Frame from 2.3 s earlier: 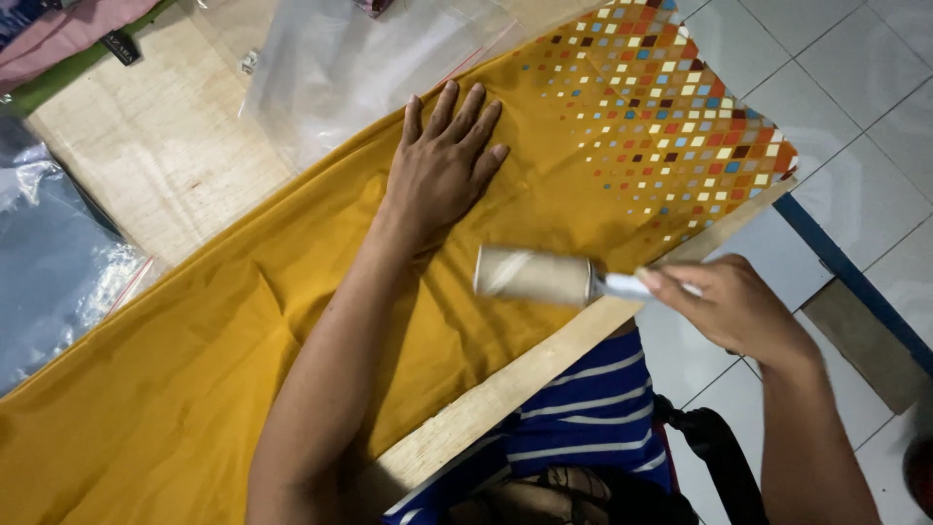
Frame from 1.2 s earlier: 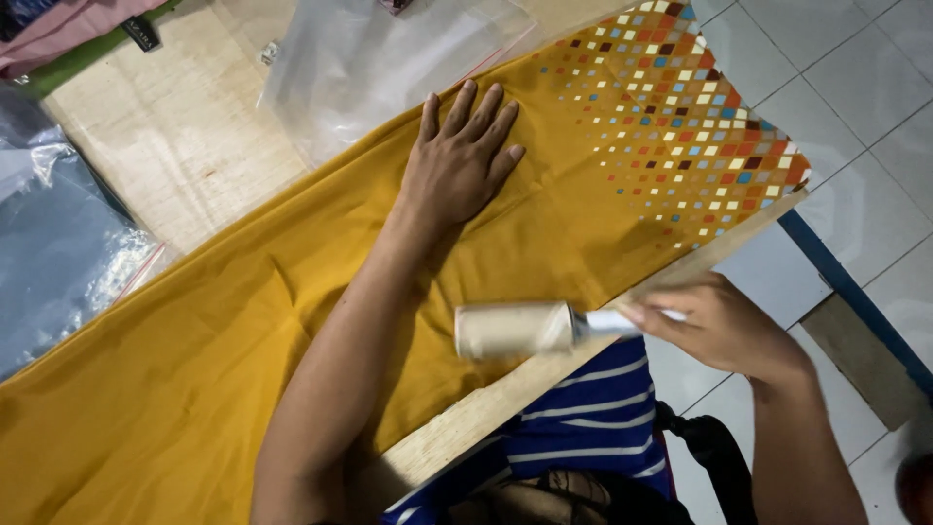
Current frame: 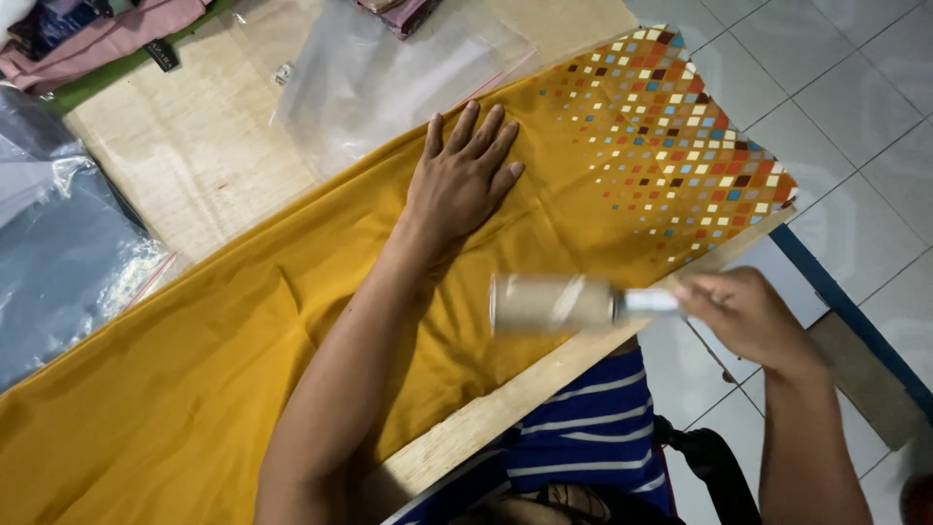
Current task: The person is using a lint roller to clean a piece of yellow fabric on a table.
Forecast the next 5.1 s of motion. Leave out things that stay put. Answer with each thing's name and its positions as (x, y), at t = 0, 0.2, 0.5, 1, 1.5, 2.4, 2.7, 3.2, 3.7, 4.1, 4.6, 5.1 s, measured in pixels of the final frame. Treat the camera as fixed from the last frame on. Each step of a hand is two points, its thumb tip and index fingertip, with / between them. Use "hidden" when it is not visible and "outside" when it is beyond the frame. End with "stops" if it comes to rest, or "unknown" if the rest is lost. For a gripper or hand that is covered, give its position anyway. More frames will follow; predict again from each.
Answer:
lint roller with white handle: (583, 302) (579, 270) (577, 289) (587, 284) (518, 208) (500, 100) (507, 163) (514, 138) (501, 127) (498, 87) (504, 75) (546, 92)
left hand: (519, 167)/(514, 120) (518, 167)/(514, 122) (520, 166)/(513, 121) (402, 211)/(385, 170) (362, 275)/(324, 221) (388, 301)/(319, 219) stops
right hand: (677, 296)/(684, 324) (662, 290)/(648, 293) (670, 286)/(672, 319) (680, 262)/(666, 267) (542, 141)/(587, 152) (574, 57)/(627, 89) (555, 97)/(618, 109) (572, 77)/(632, 100) (558, 68)/(607, 110) (570, 45)/(628, 85) (581, 35)/(626, 84) (615, 49)/(630, 85)

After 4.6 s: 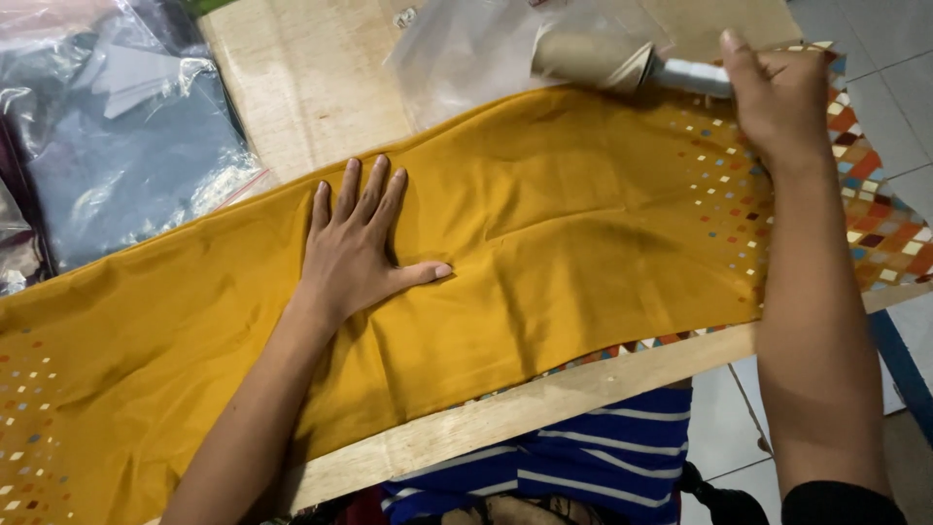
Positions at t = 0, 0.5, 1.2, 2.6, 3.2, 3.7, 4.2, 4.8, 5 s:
lint roller with white handle: (625, 66) (664, 94) (680, 70) (657, 100) (684, 128) (724, 173) (774, 191) (915, 144) outside
yellow fabric with diamond-patterned ends: (367, 296) (367, 296) (367, 296) (367, 296) (387, 288) (368, 303) (365, 312) (364, 303) (362, 296)
left hand: (444, 273)/(401, 171) (445, 272)/(402, 170) (444, 272)/(400, 171) (367, 249)/(323, 187) (78, 341)/(1, 327) (70, 340)/outside (217, 340)/(163, 307) (369, 410)/(318, 332) (369, 411)/(321, 331)
right hand: (727, 38)/(764, 103) (758, 62)/(763, 106) (783, 46)/(826, 103) (762, 73)/(816, 128) (787, 89)/(829, 142) (804, 125)/(836, 172) (894, 166)/(875, 211) (886, 231)/outside (895, 233)/(931, 241)

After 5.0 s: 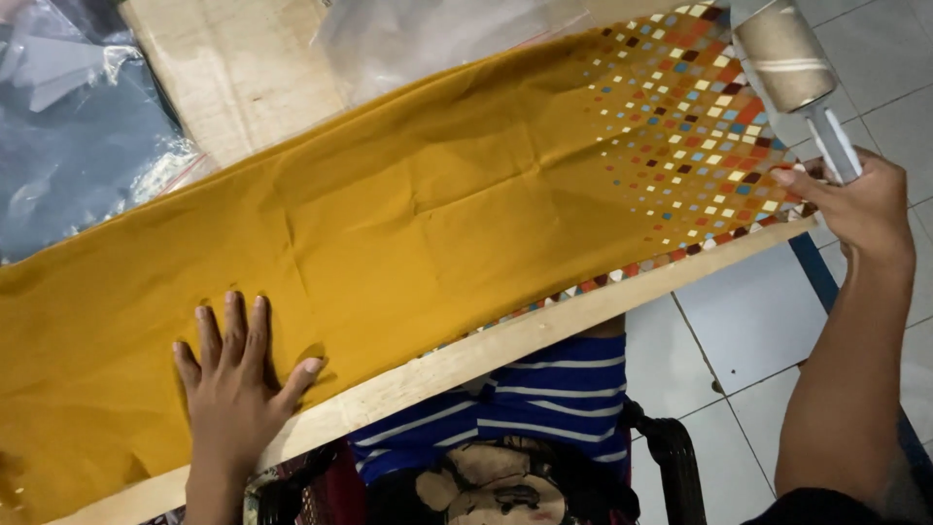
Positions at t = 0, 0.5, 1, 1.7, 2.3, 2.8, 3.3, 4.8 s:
lint roller with white handle: (800, 88) (868, 72) (625, 231) (645, 267) (643, 92) (627, 96) (600, 28) (565, 100)
left hand: (315, 369)/(263, 299) (315, 364)/(260, 298) (473, 397)/(458, 325) (471, 385)/(458, 322) (472, 385)/(462, 324) (664, 332)/(660, 244) (671, 355)/(662, 250) (669, 364)/(660, 247)
right hand: (776, 172)/(805, 177) (867, 158)/(874, 151) (711, 240)/(708, 269) (731, 240)/(752, 268) (736, 74)/(747, 127) (687, 51)/(718, 89) outside/(677, 51) (621, 44)/(648, 80)

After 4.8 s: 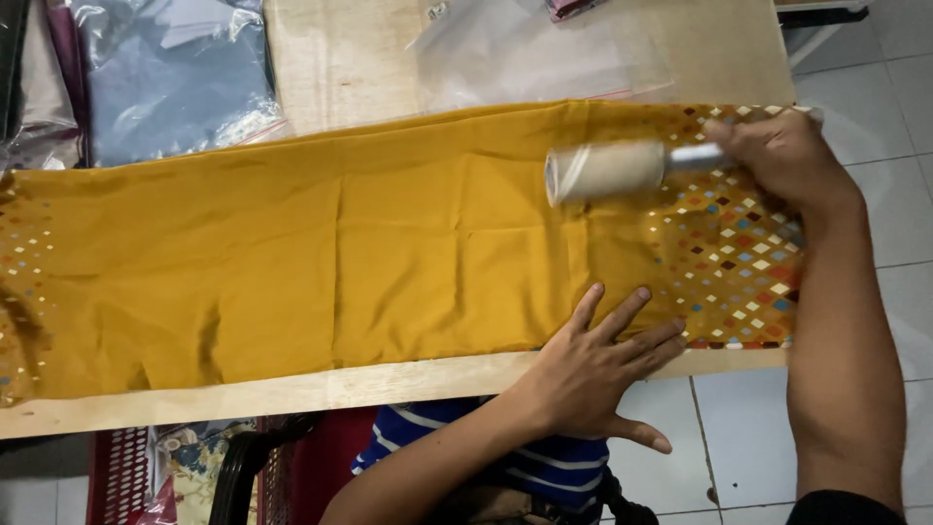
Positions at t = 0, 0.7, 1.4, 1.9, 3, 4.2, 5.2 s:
lint roller with white handle: (637, 166) (639, 132) (648, 176) (636, 155) (650, 146) (797, 103) (906, 243)
yellow fabric with diamond-patterned ends: (335, 251) (335, 251) (335, 251) (335, 251) (335, 251) (335, 251) (350, 234)
left hand: (664, 455)/(689, 336) (661, 454)/(688, 337) (663, 454)/(689, 337) (672, 431)/(684, 329) (634, 353)/(657, 335) (423, 254)/(395, 176) (298, 311)/(233, 264)
right hand: (708, 130)/(725, 171) (716, 107)/(740, 162) (716, 135)/(736, 176) (713, 120)/(743, 172) (732, 112)/(765, 165) (896, 106)/(888, 155) (853, 323)/(877, 342)

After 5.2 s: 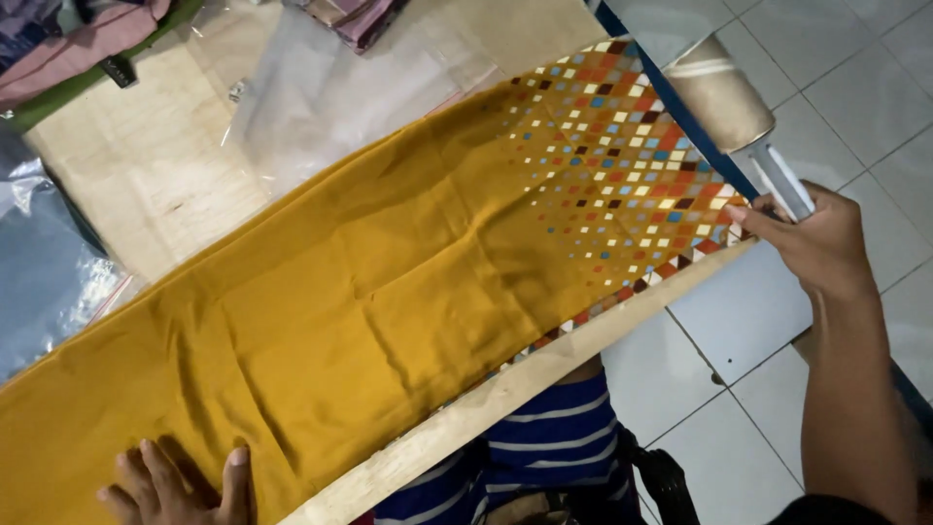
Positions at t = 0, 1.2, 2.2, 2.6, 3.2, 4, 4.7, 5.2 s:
lint roller with white handle: (736, 124) (729, 143) (728, 116) (781, 102) (689, 154) (522, 198) (417, 113) (418, 128)
yellow fabric with diamond-patterned ends: (248, 357) (254, 373) (253, 370) (250, 375) (244, 380) stops
left hand: (239, 454)/(142, 446) (227, 473)/(147, 461) (438, 405)/(427, 383) (435, 408)/(425, 382) (363, 418)/(350, 382) (367, 436)/(317, 383) (483, 451)/(504, 364) (483, 444)/(504, 356)
right hand: (731, 209)/(756, 216) (749, 216)/(775, 249) (734, 205)/(753, 212) (764, 198)/(785, 204) (757, 223)/(748, 273) (600, 211)/(617, 236) (475, 68)/(524, 88) (469, 74)/(505, 113)

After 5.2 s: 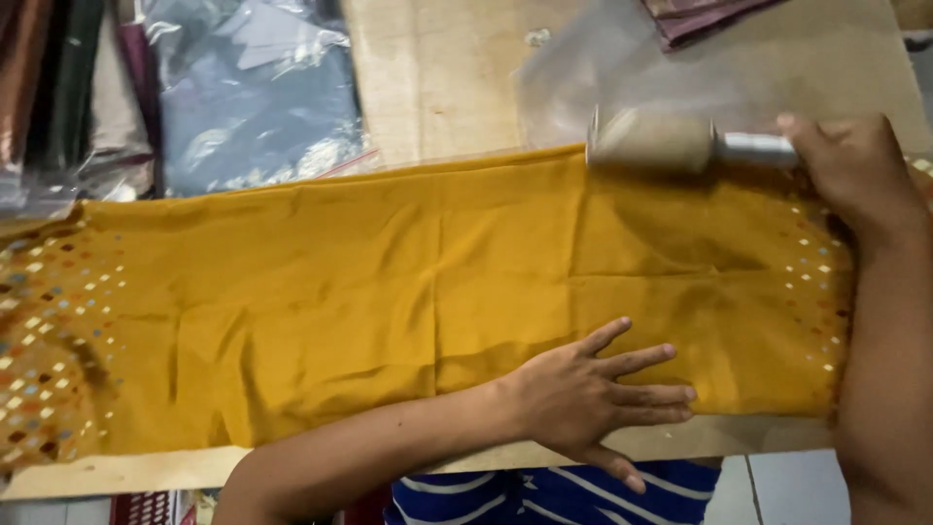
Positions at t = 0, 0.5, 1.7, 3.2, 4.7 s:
lint roller with white handle: (685, 144) (664, 157) (601, 216) (523, 239) (514, 245)
right hand: (785, 117)/(798, 171) (760, 123)/(791, 173) (682, 160)/(738, 200) (596, 245)/(612, 235) (595, 238)/(611, 248)

